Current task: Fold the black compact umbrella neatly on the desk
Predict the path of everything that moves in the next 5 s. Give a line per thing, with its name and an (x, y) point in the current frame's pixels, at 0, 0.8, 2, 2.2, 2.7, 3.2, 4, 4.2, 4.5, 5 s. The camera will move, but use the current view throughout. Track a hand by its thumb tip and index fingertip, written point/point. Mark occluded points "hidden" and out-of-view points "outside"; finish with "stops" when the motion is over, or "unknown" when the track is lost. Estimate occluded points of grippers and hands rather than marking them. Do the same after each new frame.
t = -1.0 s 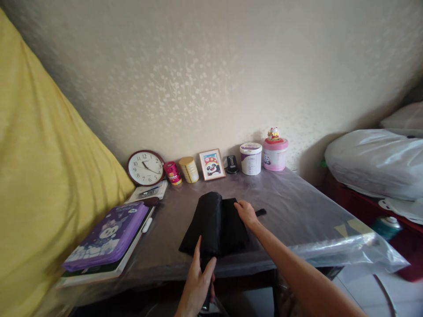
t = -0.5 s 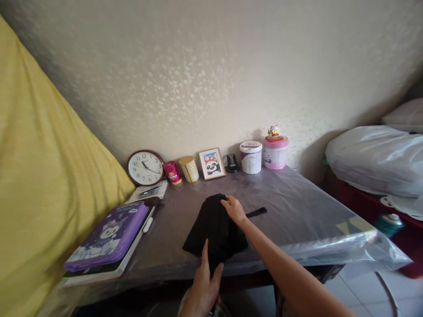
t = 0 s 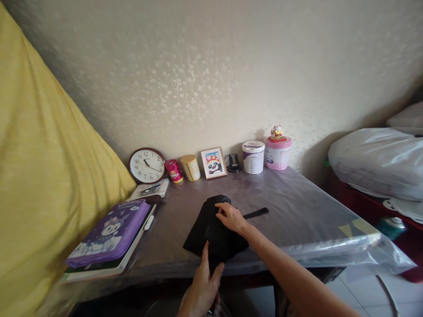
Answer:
left hand: (221, 260)/(206, 243) (222, 262)/(209, 239) (220, 259)/(204, 239) (218, 255)/(201, 236) (214, 252)/(196, 235) (218, 258)/(202, 238) (218, 260)/(203, 240) stops
right hand: (219, 215)/(214, 206) (220, 215)/(214, 214) (233, 209)/(233, 217) (234, 211)/(234, 217) (233, 213)/(235, 214) (227, 208)/(227, 212) (223, 208)/(223, 201) (223, 207)/(223, 201) (221, 207)/(223, 200) (221, 215)/(217, 203)

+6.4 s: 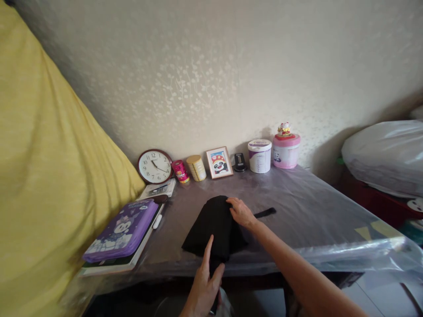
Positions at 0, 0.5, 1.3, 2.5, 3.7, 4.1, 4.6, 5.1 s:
right hand: (233, 209)/(225, 202) (240, 209)/(234, 210) (231, 218)/(231, 222) (229, 221)/(230, 217) (233, 231)/(231, 220) (241, 213)/(240, 216) (230, 206)/(228, 207) (222, 208)/(223, 201)

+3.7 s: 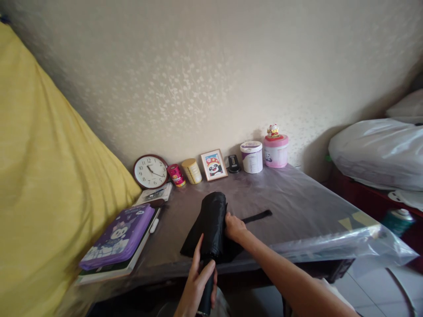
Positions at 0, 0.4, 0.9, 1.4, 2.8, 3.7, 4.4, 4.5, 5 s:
left hand: (214, 256)/(200, 238) (213, 255)/(199, 237) (219, 257)/(201, 239) (223, 262)/(204, 242) (219, 266)/(203, 241) (219, 264)/(198, 239) (216, 264)/(202, 239) (216, 263)/(203, 238) (215, 259)/(200, 241)
right hand: (228, 229)/(226, 219) (235, 212)/(234, 214) (224, 206)/(222, 207) (217, 208)/(217, 201) (213, 208)/(213, 204) (202, 234)/(200, 215) (211, 220)/(206, 219) (216, 212)/(210, 211) (233, 213)/(228, 212)

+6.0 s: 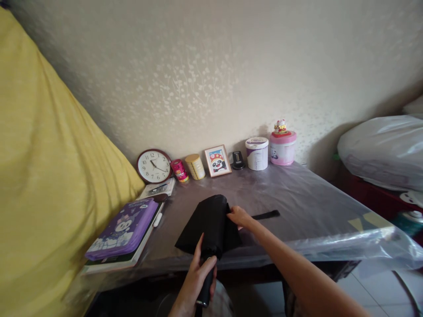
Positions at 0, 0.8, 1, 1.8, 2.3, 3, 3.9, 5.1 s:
black compact umbrella: (212, 229) (210, 222) (211, 222) (217, 224) (218, 226) (219, 228) (221, 228) (223, 226)
left hand: (217, 253)/(202, 236) (215, 246)/(198, 228) (218, 246)/(199, 228) (230, 248)/(208, 232) (231, 254)/(211, 234) (233, 255)/(213, 234) (233, 258)/(220, 233) (235, 262)/(229, 235)
right hand: (228, 216)/(228, 218) (234, 202)/(233, 208) (237, 201)/(235, 206) (236, 198)/(235, 205) (230, 200)/(228, 199) (227, 216)/(224, 203) (228, 223)/(223, 213) (225, 208)/(233, 204)

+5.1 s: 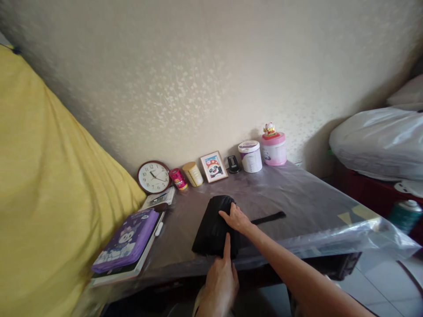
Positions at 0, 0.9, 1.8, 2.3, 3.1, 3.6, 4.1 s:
black compact umbrella: (219, 230) (223, 231) (227, 227) (232, 225) (224, 218) (233, 209) (236, 211)
left hand: (230, 264)/(225, 237) (232, 261)/(225, 253) (246, 260)/(236, 255) unknown
right hand: (220, 212)/(229, 207) (225, 219)/(235, 205) (224, 212)/(237, 204) (230, 206)/(238, 200) (220, 210)/(231, 198) (225, 199)/(240, 185) (229, 197)/(242, 183)

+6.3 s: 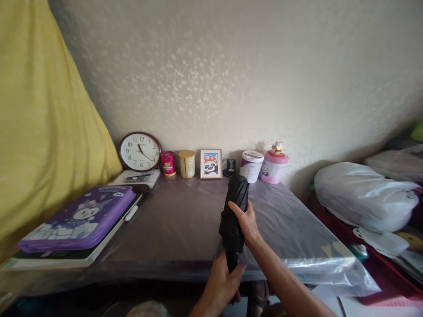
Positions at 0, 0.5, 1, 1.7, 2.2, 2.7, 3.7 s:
left hand: (247, 261)/(241, 257) (247, 263)/(243, 262) (240, 262)/(233, 252) (241, 261)/(235, 255) (241, 260)/(244, 267) (239, 261)/(232, 256) (239, 264)/(233, 257)
right hand: (232, 202)/(237, 199) (230, 204)/(235, 202) (230, 205)/(237, 203) (230, 204)/(234, 204) (236, 201)/(232, 207) (230, 206)/(235, 205) (232, 205)/(236, 205)

